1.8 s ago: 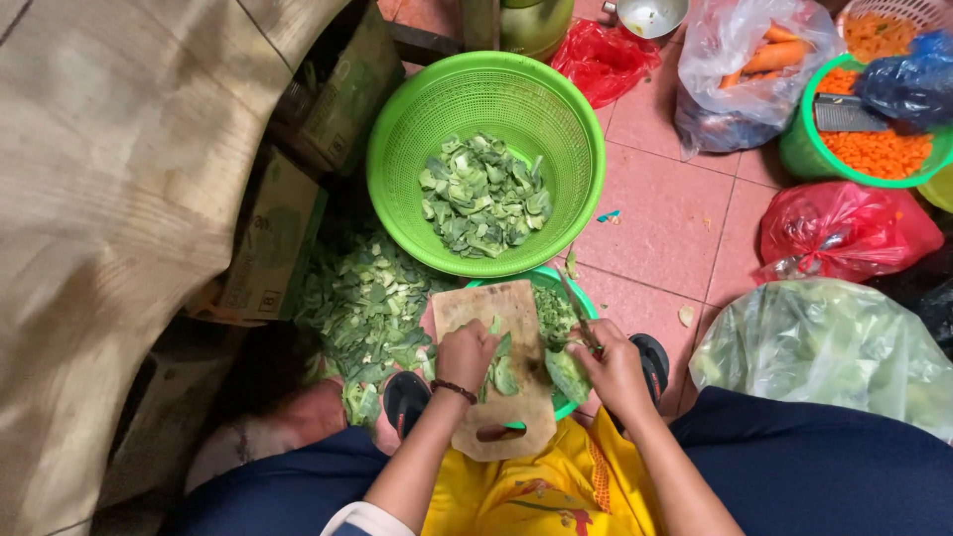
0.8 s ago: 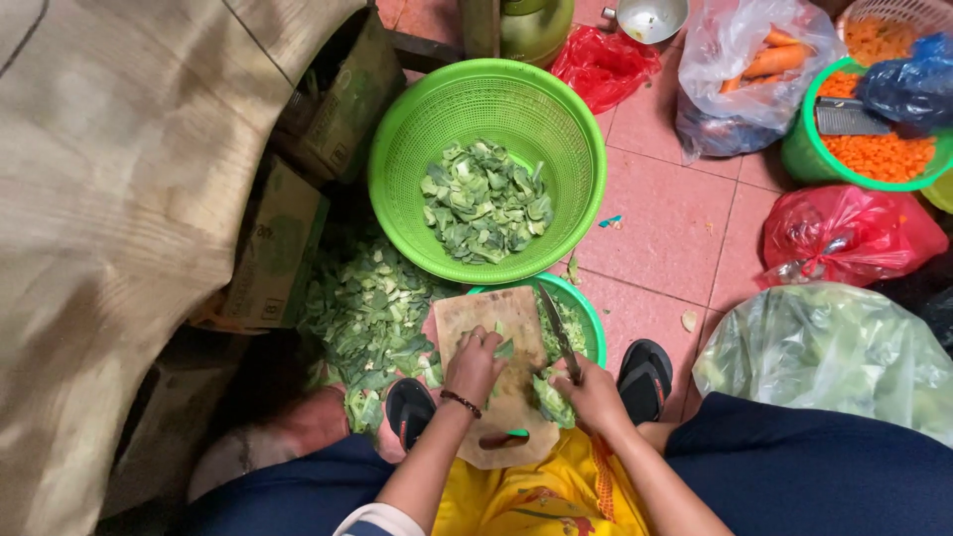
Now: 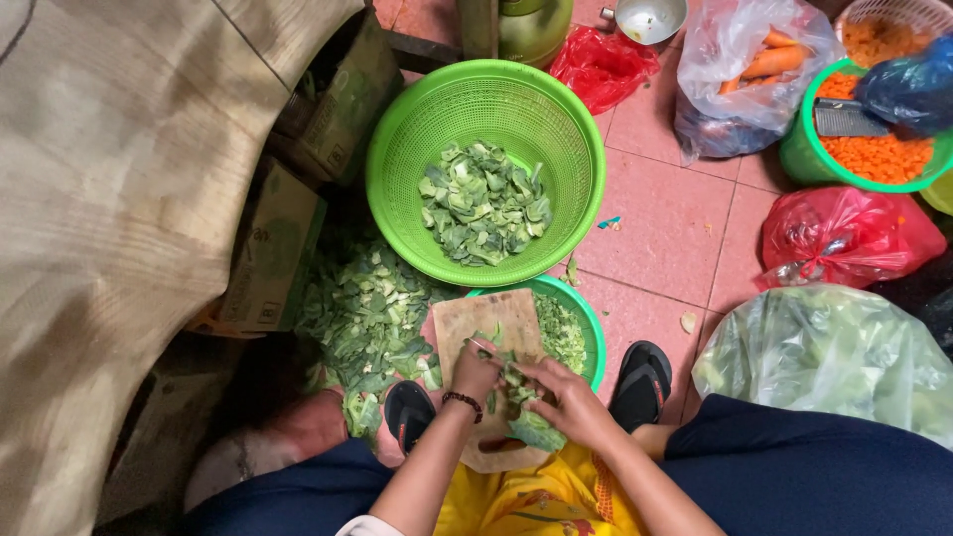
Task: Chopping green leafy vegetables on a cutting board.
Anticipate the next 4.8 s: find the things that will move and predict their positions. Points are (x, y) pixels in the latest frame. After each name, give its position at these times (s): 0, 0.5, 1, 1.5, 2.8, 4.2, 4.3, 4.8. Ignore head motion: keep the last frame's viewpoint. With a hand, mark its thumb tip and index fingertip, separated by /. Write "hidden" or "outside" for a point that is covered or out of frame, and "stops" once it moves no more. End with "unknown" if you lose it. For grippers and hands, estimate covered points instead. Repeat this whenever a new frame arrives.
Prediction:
red-handled kitchen knife: (514, 372) (541, 358) (567, 341) (576, 335) (542, 362) (549, 355) (550, 354) (563, 357)
green leafy vegetable head: (530, 414) (539, 405) (549, 389) (559, 380) (530, 397) (534, 396) (537, 393) (549, 391)
left hand: (497, 359)/(493, 349) (504, 344)/(497, 342) (515, 345)/(511, 336) (501, 348)/(492, 335) (515, 367)/(511, 360) (516, 368)/(515, 360) (519, 367)/(519, 360) (504, 378)/(481, 369)
right hand: (529, 408)/(517, 366) (538, 387)/(541, 368) (544, 374)/(541, 346) (555, 366)/(552, 348) (526, 391)/(521, 364) (530, 387)/(526, 357) (531, 383)/(527, 355) (547, 383)/(546, 370)

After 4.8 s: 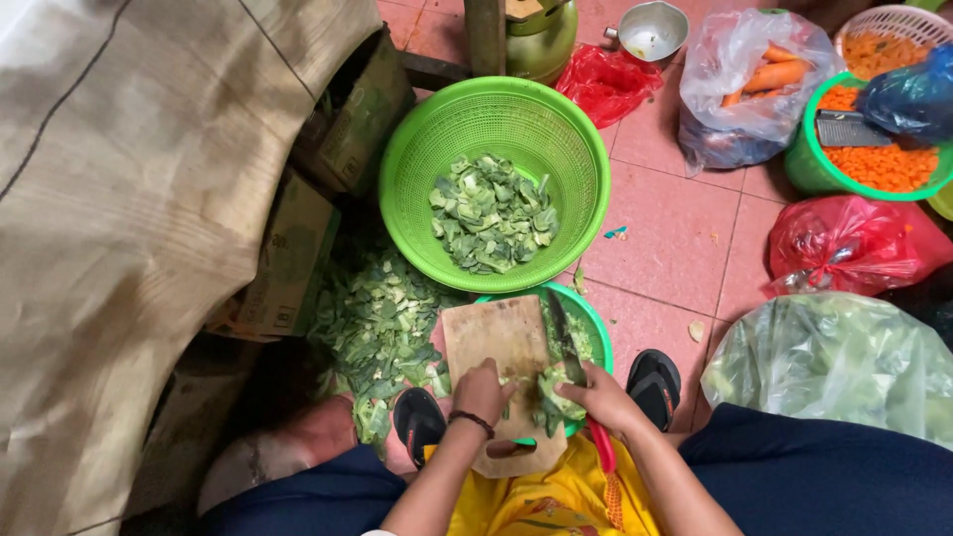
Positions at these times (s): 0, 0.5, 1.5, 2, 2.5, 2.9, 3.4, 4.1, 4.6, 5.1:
red-handled kitchen knife: (572, 362) (542, 382) (545, 369) (544, 371) (556, 369) (570, 364) (560, 357) (560, 347) (547, 363) (541, 363)
green leafy vegetable head: (558, 396) (537, 423) (530, 409) (526, 412) (533, 405) (533, 391) (518, 378) (528, 380) (519, 367) (506, 355)
left hand: (514, 384)/(491, 375) (488, 375)/(494, 360) (475, 373)/(463, 366) (518, 378)/(528, 372) (524, 365)/(518, 366) (531, 378)/(525, 369) (515, 359)/(503, 344) (524, 393)/(533, 371) (526, 368)/(522, 349) (535, 384)/(525, 352)
right hand: (556, 387)/(555, 375) (536, 413)/(531, 400) (534, 402)/(529, 382) (528, 405)/(525, 378) (533, 396)/(539, 363) (539, 384)/(552, 373) (548, 387)/(560, 386) (566, 371)/(573, 362) (571, 397)/(571, 378) (574, 402)/(569, 383)

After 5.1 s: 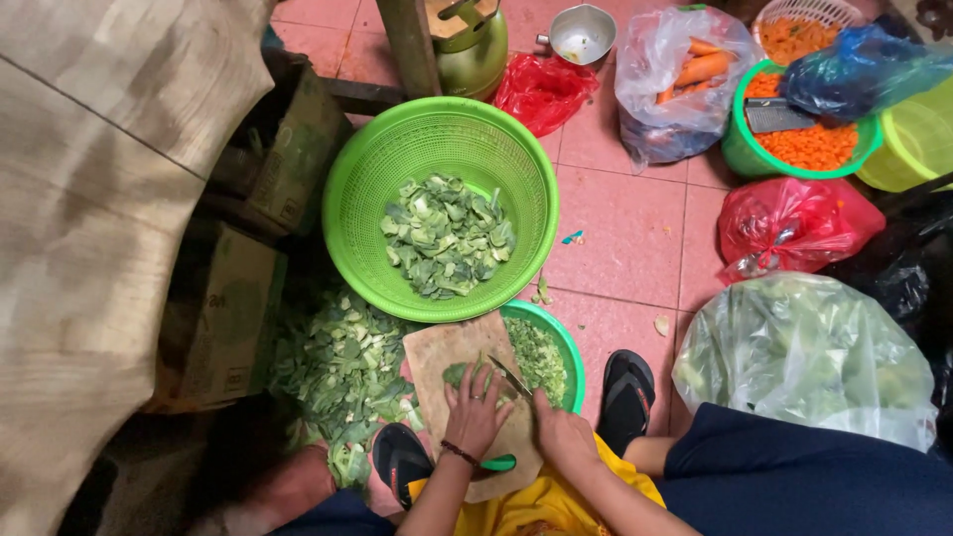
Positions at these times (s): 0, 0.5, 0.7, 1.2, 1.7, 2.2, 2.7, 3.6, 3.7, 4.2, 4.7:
left hand: (509, 404)/(496, 373) (491, 392)/(494, 370) (494, 383)/(493, 364) (497, 379)/(492, 368) (498, 381)/(493, 375) stops

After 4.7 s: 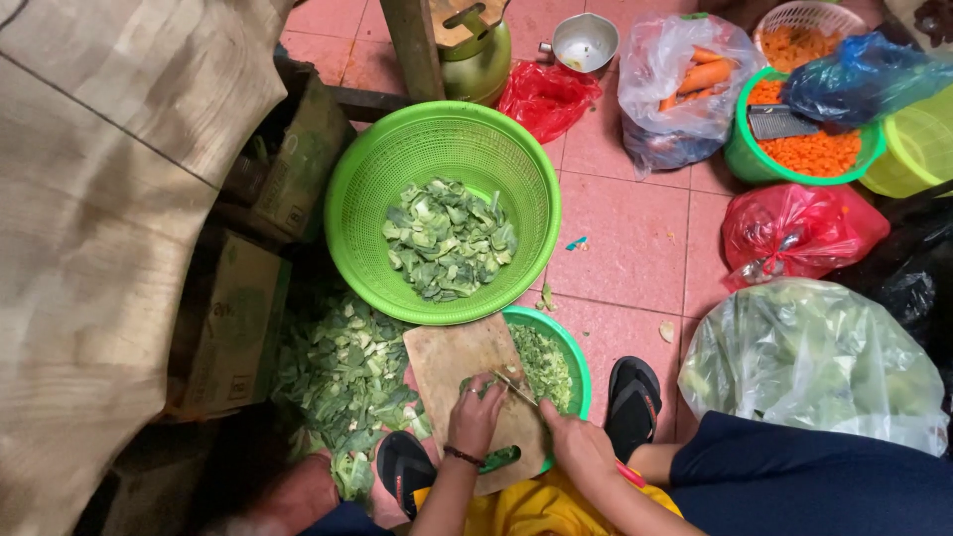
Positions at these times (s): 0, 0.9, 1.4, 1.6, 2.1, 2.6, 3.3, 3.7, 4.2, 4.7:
red-handled kitchen knife: (523, 395) (519, 397) (517, 376) (515, 394) (511, 395) (503, 385) (513, 393) (517, 377) stops
right hand: (565, 429)/(549, 406) (556, 434)/(548, 422) (553, 418)/(546, 401) (551, 432)/(543, 413) (553, 435)/(543, 422) (540, 419)/(530, 392) (545, 428)/(542, 417) (549, 416)/(545, 405) stops

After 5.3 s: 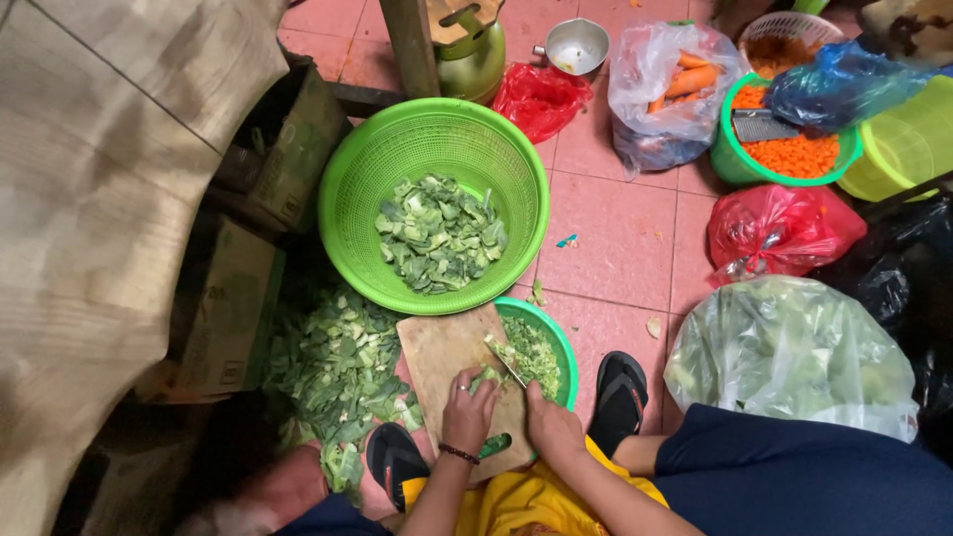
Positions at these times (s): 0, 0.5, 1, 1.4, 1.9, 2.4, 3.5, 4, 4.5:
red-handled kitchen knife: (509, 369) (509, 368) (509, 370) (507, 376) (493, 380) (496, 382) (505, 371) stops

